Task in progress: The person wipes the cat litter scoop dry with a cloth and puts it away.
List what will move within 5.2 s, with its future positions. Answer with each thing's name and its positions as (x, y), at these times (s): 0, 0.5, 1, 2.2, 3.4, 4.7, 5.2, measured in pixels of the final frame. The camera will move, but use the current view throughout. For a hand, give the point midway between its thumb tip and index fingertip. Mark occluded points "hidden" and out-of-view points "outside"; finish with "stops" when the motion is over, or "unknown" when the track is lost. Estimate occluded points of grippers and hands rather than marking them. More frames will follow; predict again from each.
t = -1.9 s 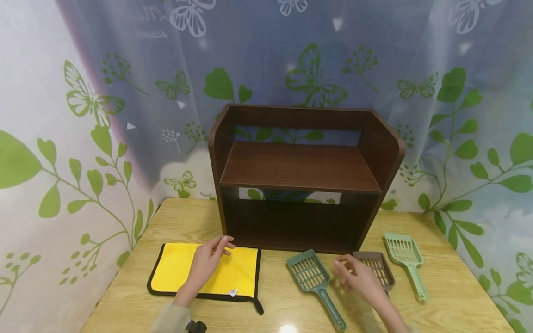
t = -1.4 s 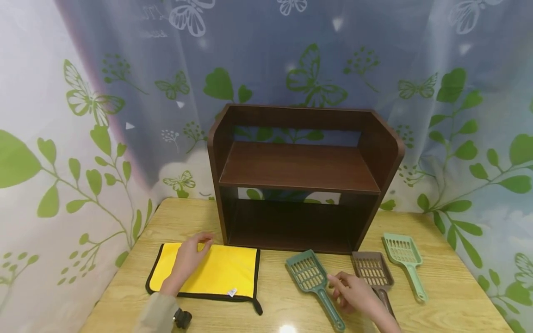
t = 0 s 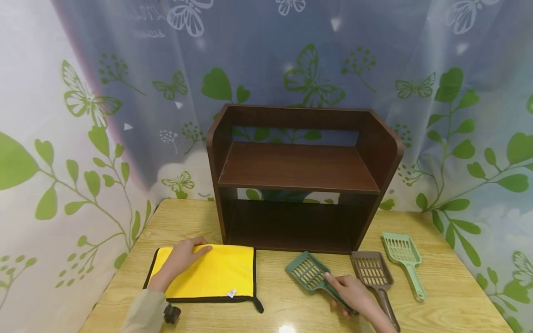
yellow cloth with black trim: (204, 272) (216, 269) (223, 262) (227, 268) (238, 247) (255, 235) (250, 240)
dark green litter scoop: (317, 280) (317, 281) (318, 274) (315, 262) (308, 250) (298, 254) (297, 253)
left hand: (214, 244) (217, 241) (221, 231) (232, 230) (253, 220) (298, 236) (288, 222)
right hand: (322, 274) (321, 274) (326, 273) (323, 263) (312, 257) (299, 256) (299, 256)

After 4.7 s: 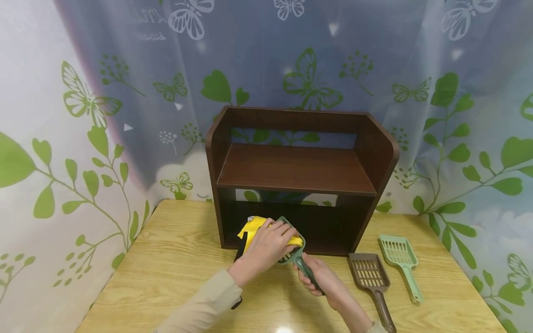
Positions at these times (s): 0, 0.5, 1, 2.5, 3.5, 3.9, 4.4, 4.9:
yellow cloth with black trim: (253, 236) (248, 241) (244, 244) (266, 230) (254, 232) (244, 237) (251, 244) (255, 257)
dark green litter scoop: (296, 255) (295, 254) (298, 249) (304, 247) (307, 246) (306, 248) (301, 250) (310, 245)
left hand: (296, 237) (286, 223) (281, 220) (306, 235) (286, 241) (280, 229) (285, 219) (281, 227)
right hand: (296, 257) (296, 257) (302, 255) (304, 250) (309, 250) (311, 252) (305, 255) (315, 250)

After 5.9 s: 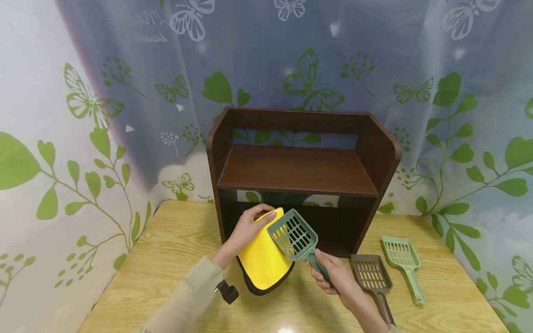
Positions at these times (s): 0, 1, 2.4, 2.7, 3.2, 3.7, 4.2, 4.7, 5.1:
yellow cloth with black trim: (263, 253) (259, 262) (269, 247) (270, 248) (257, 251) (258, 247) (273, 245) (278, 247) (283, 258)
dark green litter scoop: (301, 245) (308, 247) (289, 269) (288, 268) (298, 266) (308, 247) (302, 240) (300, 237) (303, 230)
left hand: (276, 211) (275, 223) (304, 242) (306, 244) (287, 228) (273, 212) (269, 206) (272, 211) (277, 219)
right hand: (308, 252) (315, 253) (304, 267) (303, 266) (310, 263) (316, 251) (306, 246) (301, 244) (302, 237)

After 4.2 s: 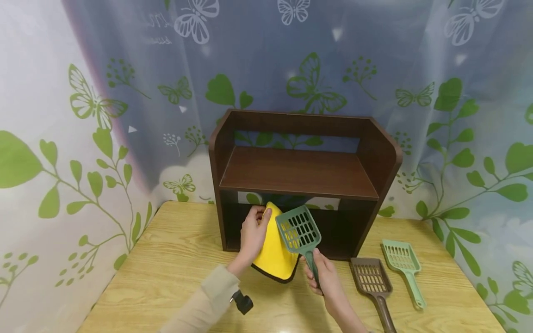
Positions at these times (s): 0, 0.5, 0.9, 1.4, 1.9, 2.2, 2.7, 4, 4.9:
yellow cloth with black trim: (273, 247) (279, 249) (284, 260) (278, 254) (270, 249) (267, 249) (266, 245) (253, 257) (247, 259)
dark green litter scoop: (303, 242) (301, 240) (304, 232) (299, 240) (296, 245) (296, 249) (289, 259) (301, 231) (285, 168)
left hand: (270, 207) (273, 213) (278, 221) (271, 217) (265, 209) (270, 210) (278, 210) (265, 224) (256, 225)
right hand: (306, 248) (302, 246) (303, 239) (300, 248) (300, 255) (302, 259) (298, 267) (308, 239) (284, 175)

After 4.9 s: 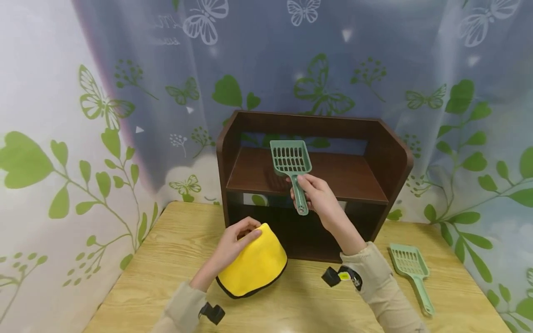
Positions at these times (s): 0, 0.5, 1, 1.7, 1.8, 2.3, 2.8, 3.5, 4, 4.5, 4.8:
yellow cloth with black trim: (254, 262) (249, 263) (248, 264) (248, 262) (249, 260) (257, 258) (260, 256) (264, 260) (267, 263) stops
dark green litter scoop: (293, 170) (271, 157) (264, 160) stops
left hand: (263, 227) (257, 228) (257, 230) (259, 230) (261, 229) (270, 228) (273, 229) unknown
right hand: (292, 177) (269, 167) (264, 165) (266, 169) (269, 169) (310, 175) (358, 215) (387, 259) (395, 292) (390, 297) (388, 297)

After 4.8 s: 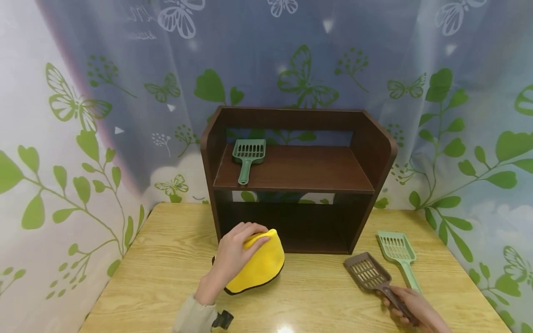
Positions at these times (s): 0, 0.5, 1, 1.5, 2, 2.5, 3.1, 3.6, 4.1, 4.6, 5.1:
yellow cloth with black trim: (256, 262) (250, 258) (249, 253) (253, 236) (265, 228) (260, 233) (249, 252) (241, 263) (250, 253) (249, 235) (261, 231)
brown litter scoop: (377, 282) (364, 279) (330, 260) (296, 255) (297, 251) (296, 255) (294, 253) (298, 245) (296, 248) (292, 251) (297, 248)
left hand: (269, 233) (269, 232) (269, 226) (276, 213) (294, 237) (294, 240) (278, 222) (274, 234) (269, 215) (283, 227) (297, 240)
right hand: (377, 284) (361, 280) (332, 262) (303, 257) (298, 250) (294, 252) (297, 254) (301, 249) (301, 249) (294, 254) (297, 251)

